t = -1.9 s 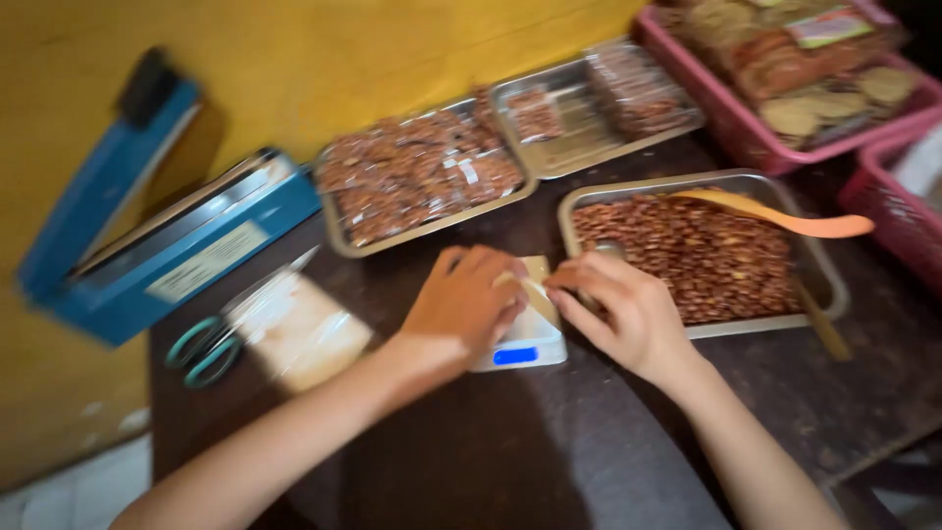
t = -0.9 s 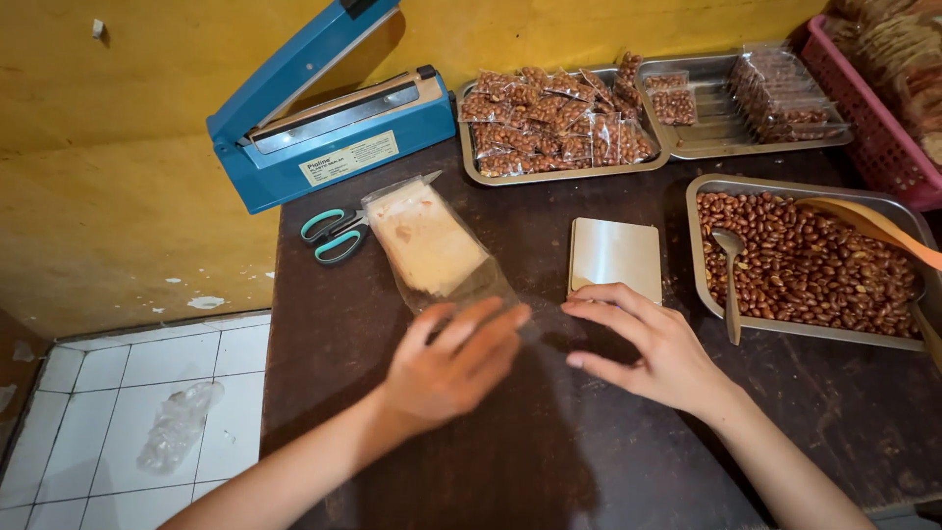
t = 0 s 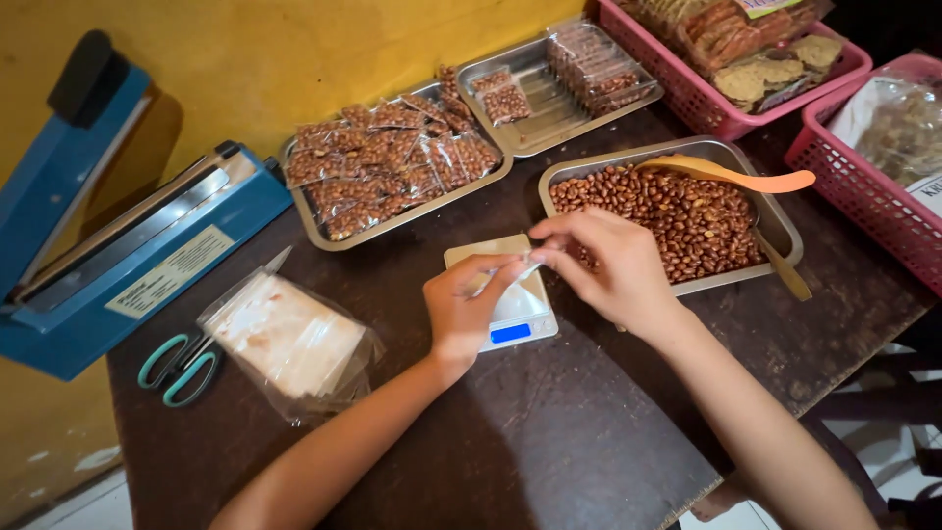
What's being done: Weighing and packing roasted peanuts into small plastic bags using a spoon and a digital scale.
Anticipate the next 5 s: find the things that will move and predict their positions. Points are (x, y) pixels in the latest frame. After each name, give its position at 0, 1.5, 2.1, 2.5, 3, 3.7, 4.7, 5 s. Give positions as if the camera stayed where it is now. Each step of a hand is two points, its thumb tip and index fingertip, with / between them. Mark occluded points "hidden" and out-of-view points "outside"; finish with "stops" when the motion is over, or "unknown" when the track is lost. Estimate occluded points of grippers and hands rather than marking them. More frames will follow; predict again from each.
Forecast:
metal spoon: (602, 249) (602, 249) (602, 249) (602, 249) (602, 249) (666, 195) (631, 224) (628, 243)
left hand: (522, 263)/(518, 256) (476, 251)/(484, 239) (480, 253)/(489, 248) (551, 296)/(534, 267) (525, 272)/(524, 264) (529, 277)/(524, 261) (538, 283)/(534, 263) (536, 279)/(532, 261)
right hand: (534, 252)/(534, 233) (545, 261)/(543, 278) (548, 263)/(541, 275) (542, 271)/(535, 282) (639, 346)/(596, 298) (709, 151)/(692, 158) (682, 168)/(667, 161) (698, 203)/(691, 187)

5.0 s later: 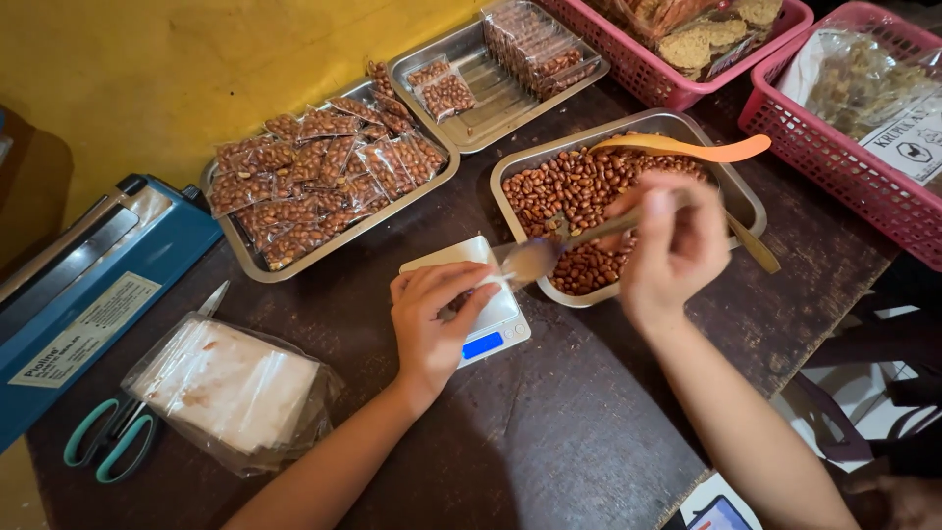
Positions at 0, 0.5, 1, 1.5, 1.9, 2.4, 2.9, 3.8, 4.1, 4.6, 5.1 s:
small clear plastic bag: (483, 280) (468, 276) (459, 270) (467, 276) (466, 283) stops
metal spoon: (589, 236) (631, 190) (633, 179) (628, 177) (638, 184) (599, 200) (587, 165) (612, 166) (610, 171) (607, 183) (620, 179)
left hand: (496, 287)/(489, 269) (478, 271)/(463, 259) (473, 267)/(461, 255) (488, 283)/(476, 267) (485, 287)/(476, 271) (497, 285)/(488, 268) (483, 277)/(478, 263) (441, 255)/(453, 254) stops
right hand: (654, 190)/(644, 172) (688, 139)/(678, 124) (693, 129)/(679, 112) (674, 124)/(658, 117) (693, 129)/(679, 119) (665, 143)/(660, 125) (657, 97)/(652, 90) (668, 101)/(665, 98) (662, 106)/(661, 101) (652, 117)/(648, 114) (679, 108)/(674, 105)

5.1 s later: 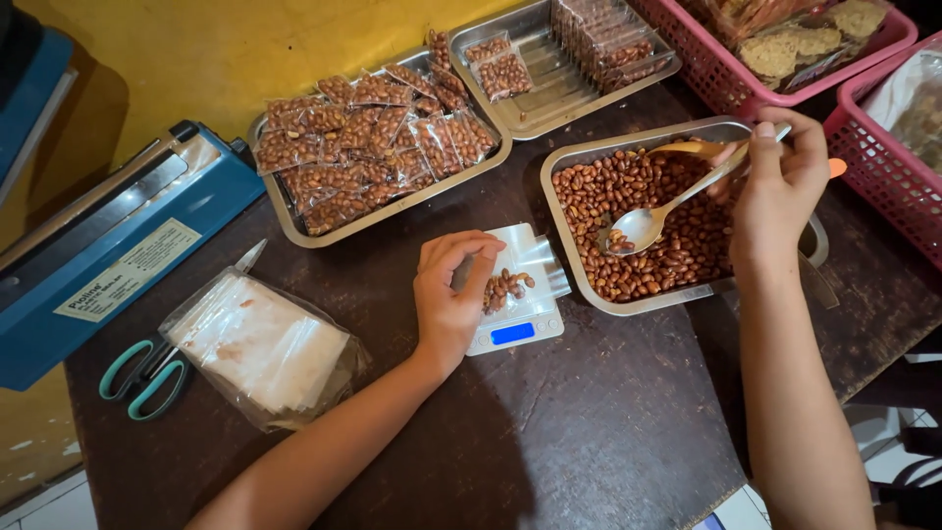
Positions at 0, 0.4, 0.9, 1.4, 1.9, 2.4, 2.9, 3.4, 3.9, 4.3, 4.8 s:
metal spoon: (692, 191) (682, 193) (663, 201) (666, 199) (666, 201) (671, 198) (669, 199) (647, 205) (647, 208) (707, 180) (665, 202)
left hand: (491, 249)/(503, 250) (507, 258)/(503, 229) (491, 249)/(493, 232) (491, 251)/(499, 243) (493, 255)/(498, 248) (531, 282)/(530, 268) (492, 261)/(501, 241) (456, 243)/(480, 237) stops
right hand: (765, 121)/(760, 117) (750, 127)/(748, 119) (729, 133)/(724, 126) (733, 130)/(728, 126) (732, 134)/(726, 128) (737, 131)/(733, 124) (734, 132)/(732, 124) (715, 142)/(717, 137) (721, 155)/(720, 149) (808, 124)/(802, 114) (718, 133)/(715, 130)

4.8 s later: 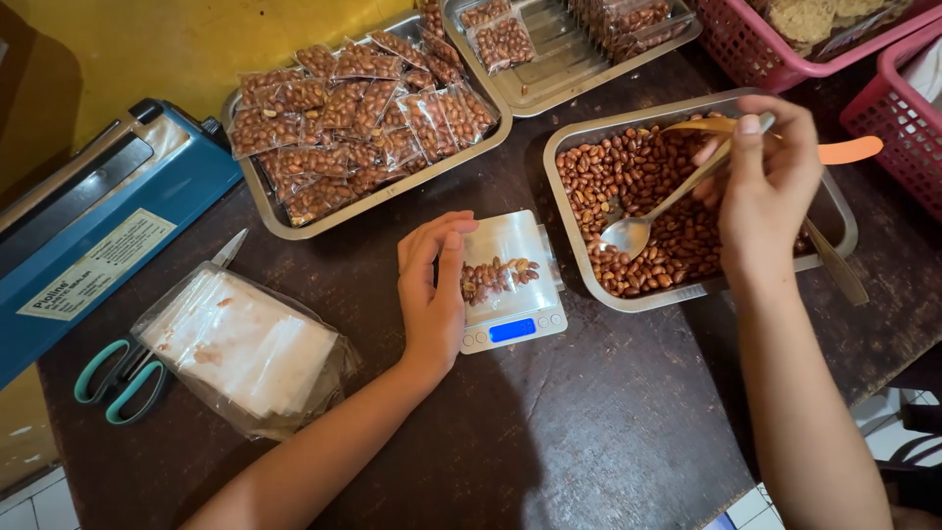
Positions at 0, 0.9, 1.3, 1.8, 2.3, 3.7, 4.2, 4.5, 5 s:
metal spoon: (683, 190) (701, 184) (634, 207) (715, 178) (728, 176) (656, 204) (705, 188) (716, 187) (724, 186)
left hand: (452, 236)/(480, 229) (521, 268)/(526, 261) (521, 268)/(525, 254) (491, 245)/(502, 235) (486, 242)/(501, 240) (515, 261)/(516, 250) (522, 267)/(516, 245) (506, 256)/(512, 241) (490, 248)/(510, 245)
right hand: (748, 112)/(743, 109) (788, 112)/(778, 104) (704, 150)/(698, 140) (830, 112)/(824, 104) (850, 110)/(841, 109) (741, 154)/(734, 153) (822, 130)/(818, 131) (833, 132)/(832, 130) (844, 142)/(841, 133)

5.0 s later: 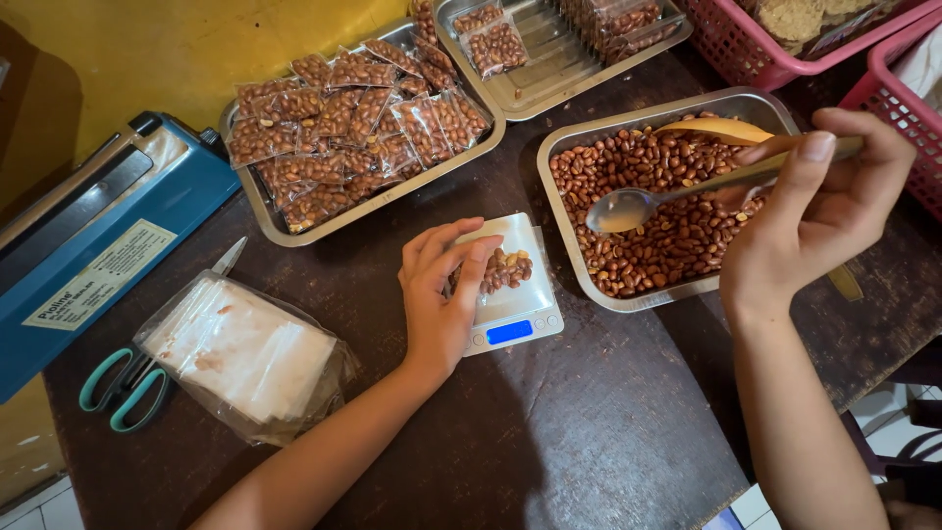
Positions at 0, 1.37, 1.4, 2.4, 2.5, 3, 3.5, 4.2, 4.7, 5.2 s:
small clear plastic bag: (499, 269) (491, 271) (490, 272) (497, 270) (496, 269) (497, 269) (501, 267) (494, 268) (463, 252) (488, 248)
metal spoon: (709, 184) (629, 217) (637, 215) (697, 186) (692, 177) (622, 214) (634, 249) (623, 250) stops
left hand: (483, 250)/(504, 246) (506, 260)/(509, 250) (507, 260)/(510, 250) (501, 256)/(503, 253) (499, 256)/(503, 253) (501, 257)/(501, 249) (502, 256)/(500, 249) (455, 235)/(458, 227) (458, 238)/(450, 212) (460, 245)/(463, 209)
right hand: (824, 139)/(822, 130) (710, 166)/(711, 161) (719, 166)/(718, 163) (802, 137)/(798, 131) (790, 136)/(783, 134) (626, 248)/(613, 239) (609, 223)/(621, 251) (514, 241)/(563, 253) (483, 223)/(495, 220) (489, 236)/(502, 233)

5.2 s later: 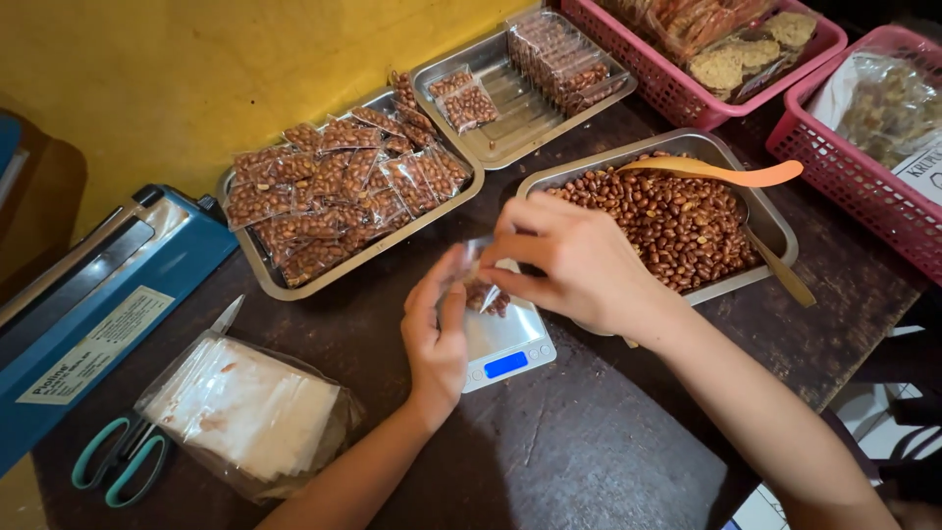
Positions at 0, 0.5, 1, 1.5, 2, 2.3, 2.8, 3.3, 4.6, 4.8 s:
small clear plastic bag: (484, 283) (505, 294) (508, 307) (512, 294) (493, 309) (496, 323) (532, 308) (536, 301) (496, 291) (500, 293)
left hand: (457, 283)/(457, 250) (476, 291)/(486, 281) (469, 293)/(462, 270) (498, 302)/(493, 283) (508, 309)/(498, 283) (509, 311)/(509, 301) (496, 306)/(506, 276) (493, 311)/(498, 270) (488, 312)/(474, 274) (505, 309)/(486, 277)
right hand: (486, 271)/(497, 267) (516, 316)/(503, 241) (531, 277)/(512, 264) (529, 272)/(504, 256) (518, 288)/(507, 285) (515, 303)/(518, 307) (537, 280)/(534, 280) (540, 271)/(534, 262) (517, 301)/(504, 252) (517, 301)/(506, 268)

